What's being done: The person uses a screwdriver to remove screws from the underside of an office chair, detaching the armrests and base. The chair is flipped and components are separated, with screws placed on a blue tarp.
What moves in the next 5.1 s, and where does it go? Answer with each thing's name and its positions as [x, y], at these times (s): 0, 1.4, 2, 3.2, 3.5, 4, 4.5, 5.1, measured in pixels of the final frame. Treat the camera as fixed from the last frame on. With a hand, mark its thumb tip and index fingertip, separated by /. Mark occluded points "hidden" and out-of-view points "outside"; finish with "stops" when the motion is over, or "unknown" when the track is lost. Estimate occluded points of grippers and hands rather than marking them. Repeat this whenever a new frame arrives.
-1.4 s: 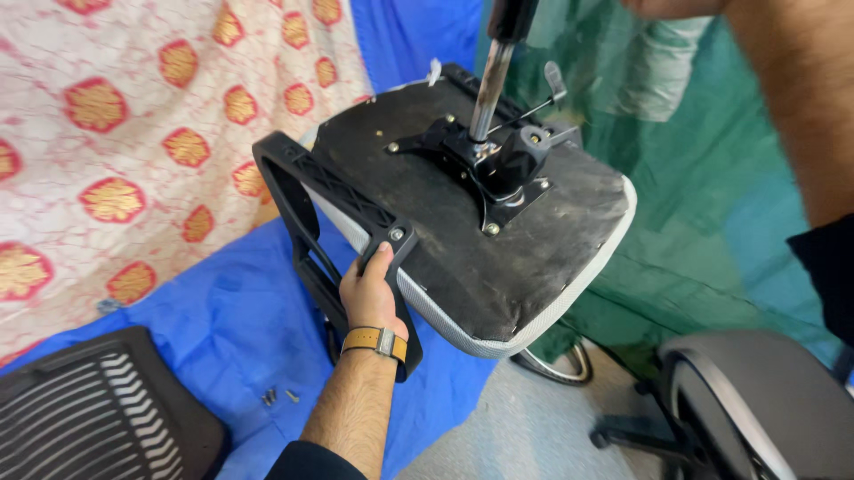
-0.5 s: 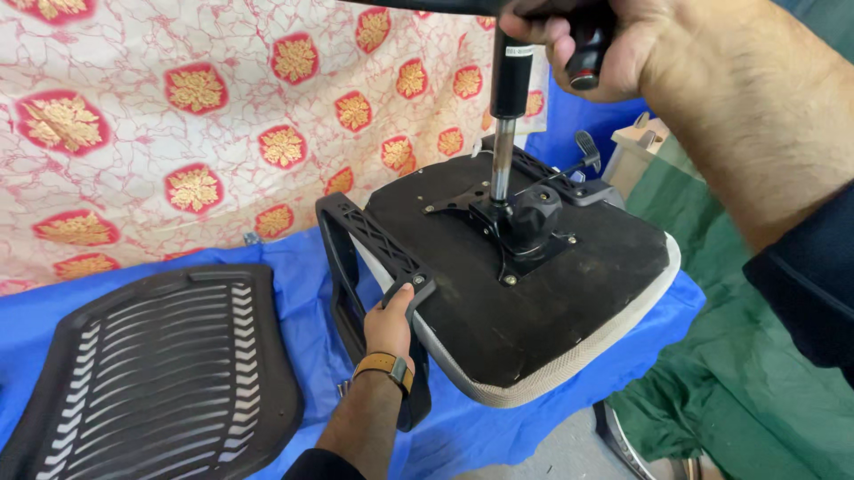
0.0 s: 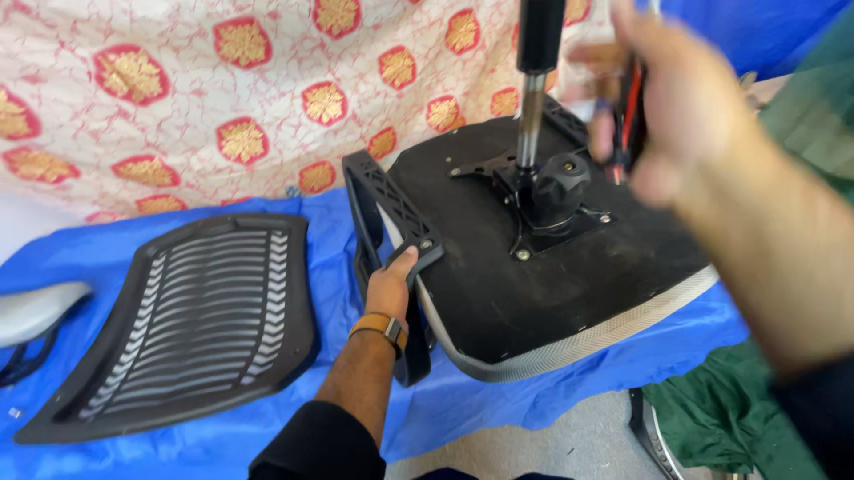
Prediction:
red and black screwdriver: [628, 109] [507, 201] [465, 182] [448, 179] [452, 180] [435, 177] [442, 194] [450, 168]
right hand: [619, 31]/[583, 68] [496, 188]/[517, 162] [457, 153]/[462, 124] [433, 121]/[434, 141] [439, 111]/[441, 122] [398, 128]/[425, 154] [428, 99]/[441, 141] [448, 146]/[452, 120]

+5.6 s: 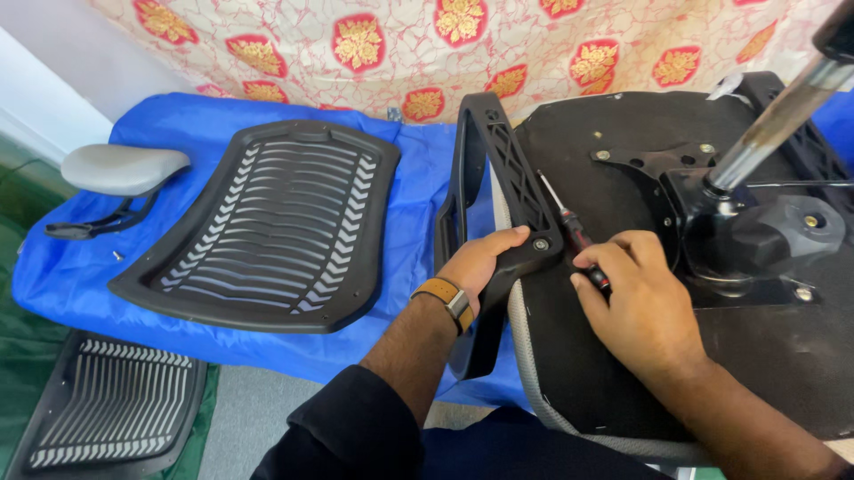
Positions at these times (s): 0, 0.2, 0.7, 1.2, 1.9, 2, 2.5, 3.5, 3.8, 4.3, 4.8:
red and black screwdriver: [575, 236] [575, 234] [578, 211] stops
black-handled screwdriver: hidden hidden hidden hidden hidden hidden hidden hidden [481, 380] [453, 266] [611, 289]
left hand: [523, 228]/[535, 243] [516, 225]/[531, 242] [486, 258]/[492, 261] [424, 342]/[421, 339] [519, 426]/[525, 395] [534, 416]/[536, 376] [543, 325]/[545, 313] [525, 381]/[526, 371] [466, 367]/[465, 374] [414, 280]/[440, 267] [580, 251]/[596, 266]
right hand: [575, 279]/[584, 260] [571, 285]/[583, 259] [519, 286]/[516, 227] [513, 277]/[508, 227] [535, 275]/[534, 227] [553, 269]/[551, 227] [558, 279]/[540, 242] [557, 284]/[565, 228] [555, 285]/[560, 234] [595, 268]/[609, 219] [611, 285]/[614, 258]

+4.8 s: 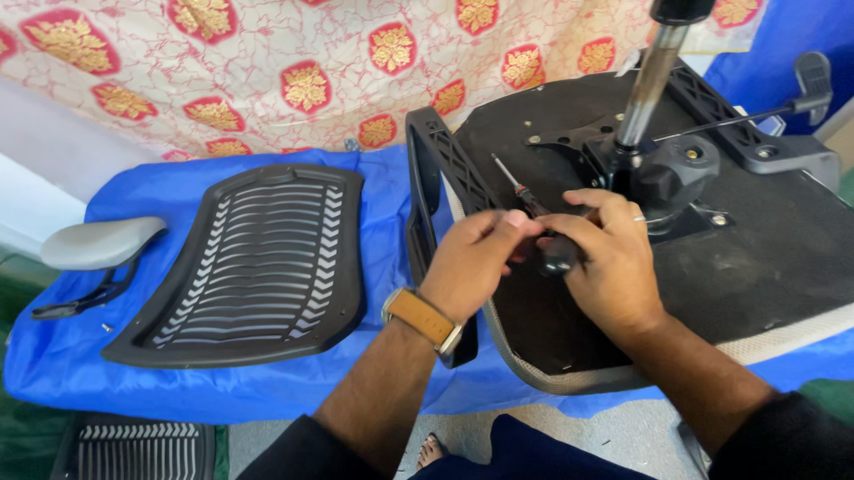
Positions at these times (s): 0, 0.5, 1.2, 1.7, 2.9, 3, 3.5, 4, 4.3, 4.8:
red and black screwdriver: [524, 199] [547, 217] [396, 232] [368, 269] stops
black-handled screwdriver: [551, 248] [607, 234] [590, 240] [587, 241] [558, 266] [574, 261] [584, 143] [540, 143] [527, 137] [510, 151]
left hand: [518, 221]/[537, 232] [552, 226]/[567, 214] [391, 250]/[399, 224] [444, 225]/[445, 220] [491, 187]/[475, 214] [497, 192]/[481, 216] [494, 201]/[484, 231] [495, 199]/[473, 229] stops
right hand: [552, 245]/[545, 219] [578, 232]/[585, 212] [569, 244]/[566, 220] [556, 244]/[564, 219] [532, 278]/[540, 238] [538, 271]/[551, 231] [558, 138]/[575, 100] [591, 68]/[539, 129] [562, 65]/[520, 119] [535, 59]/[518, 106]

